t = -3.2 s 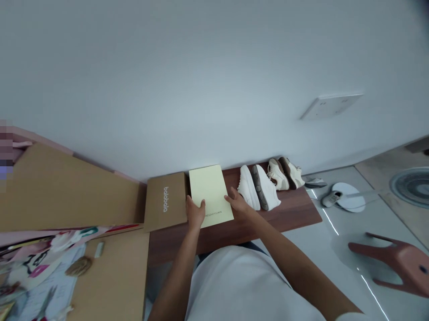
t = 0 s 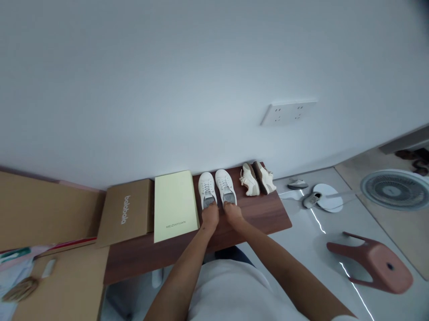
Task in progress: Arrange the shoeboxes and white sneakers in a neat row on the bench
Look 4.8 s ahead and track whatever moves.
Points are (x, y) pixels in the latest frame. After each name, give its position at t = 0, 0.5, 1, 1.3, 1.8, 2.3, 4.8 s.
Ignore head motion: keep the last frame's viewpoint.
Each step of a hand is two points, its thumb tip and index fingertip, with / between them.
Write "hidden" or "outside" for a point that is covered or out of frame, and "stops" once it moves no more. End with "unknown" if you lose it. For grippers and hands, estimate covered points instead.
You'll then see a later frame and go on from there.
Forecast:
brown balabala shoebox: (125, 210) (125, 210) (125, 210) (125, 210) (125, 210) (125, 210) (117, 219)
left hand: (215, 209)/(216, 207) (239, 199)/(236, 190) (252, 196)/(247, 190) (252, 195)/(249, 192) (251, 194)/(251, 183) (250, 191)/(252, 183) (90, 252)/(74, 242)
right hand: (228, 209)/(225, 209) (247, 191)/(248, 187) (271, 194)/(272, 183) (269, 195)/(268, 189) (266, 192)/(263, 186) (266, 190)/(264, 187) (118, 243)/(133, 233)

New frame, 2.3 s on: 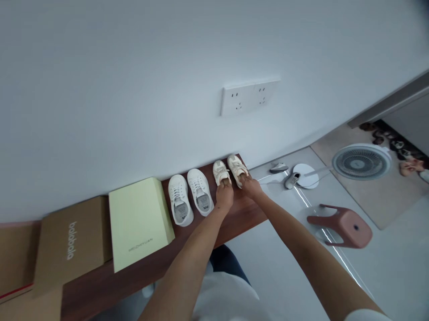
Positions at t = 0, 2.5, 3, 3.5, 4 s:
brown balabala shoebox: (72, 242) (63, 253) (71, 244) (66, 253) (66, 253)
pale yellow shoebox: (139, 223) (139, 223) (139, 223) (140, 224) (118, 252)
small cream sneaker: (222, 175) (218, 186) stops
left hand: (226, 189)/(228, 180) (14, 314)/outside (78, 292)/(74, 272) unknown
right hand: (243, 185)/(241, 182) (61, 288)/(89, 266) (89, 265)/(98, 251) (155, 238)/(161, 235) (152, 228)/(150, 228)

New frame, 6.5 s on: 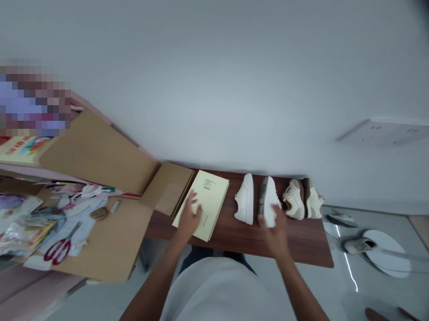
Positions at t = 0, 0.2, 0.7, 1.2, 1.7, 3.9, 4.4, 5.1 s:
brown balabala shoebox: (168, 188) (169, 188) (177, 188) (177, 191) (178, 193) (162, 185) (166, 187) (179, 189)
pale yellow shoebox: (203, 203) (199, 203) (212, 201) stops
left hand: (198, 207)/(193, 192) (158, 203)/(150, 194) (157, 193)/(155, 189) (157, 200)/(158, 196) (158, 196)/(160, 192) (147, 200)/(156, 189) (152, 201)/(159, 191) (167, 193)/(177, 197)
right hand: (260, 220)/(269, 207) (189, 239)/(191, 219) (201, 236)/(197, 220) (177, 207)/(189, 197) (180, 202)/(195, 196) unknown

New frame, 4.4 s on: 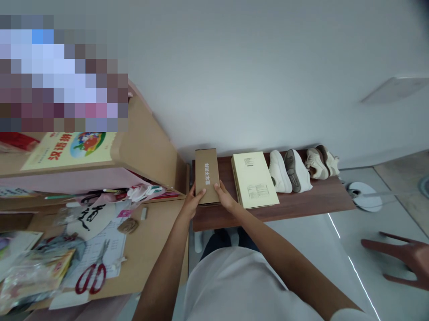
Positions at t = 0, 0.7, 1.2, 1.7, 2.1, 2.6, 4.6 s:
brown balabala shoebox: (207, 176) (218, 175) (207, 175) (208, 177) stops
left hand: (204, 189)/(201, 181) (204, 183)/(211, 186) (190, 186)/(191, 180) (193, 187)/(190, 181) (195, 189)/(192, 183) (212, 178)/(203, 169) (248, 189)/(235, 184)
right hand: (216, 185)/(215, 177) (233, 182)/(232, 172) (226, 179)/(224, 175) (221, 179)/(221, 175) (222, 181)/(224, 178) (241, 176)/(247, 168) (262, 182)/(266, 173)

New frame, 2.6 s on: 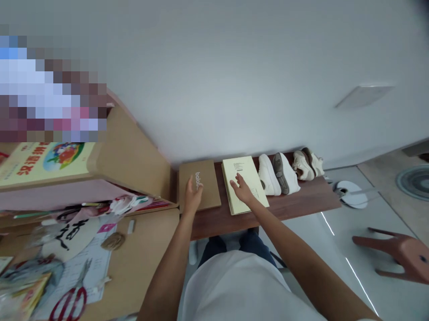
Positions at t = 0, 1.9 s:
left hand: (201, 184)/(192, 176) (238, 194)/(226, 189)
right hand: (230, 181)/(236, 173) (251, 186)/(255, 177)

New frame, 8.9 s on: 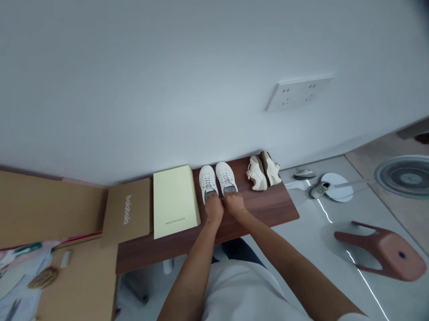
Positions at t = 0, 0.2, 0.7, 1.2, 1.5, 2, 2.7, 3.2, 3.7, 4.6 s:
small cream sneaker: (257, 174) (257, 174) (255, 173) (251, 173) (250, 171) (249, 171) (248, 169) (249, 173) stops
left hand: (218, 199)/(218, 197) (226, 192)/(223, 185) (258, 191)/(255, 185) (259, 190)/(257, 186) (257, 189)/(256, 180) (255, 185)/(256, 176) (261, 180)/(258, 176) (206, 201)/(209, 200) (114, 241)/(118, 236) (110, 227)/(121, 222)
right hand: (224, 199)/(226, 199) (241, 187)/(242, 185) (276, 186)/(277, 178) (275, 184)/(274, 178) (273, 184)/(270, 178) (269, 180)/(264, 174) (266, 177)/(266, 175) (239, 194)/(236, 191) (175, 243)/(171, 230) (146, 238)/(155, 214)

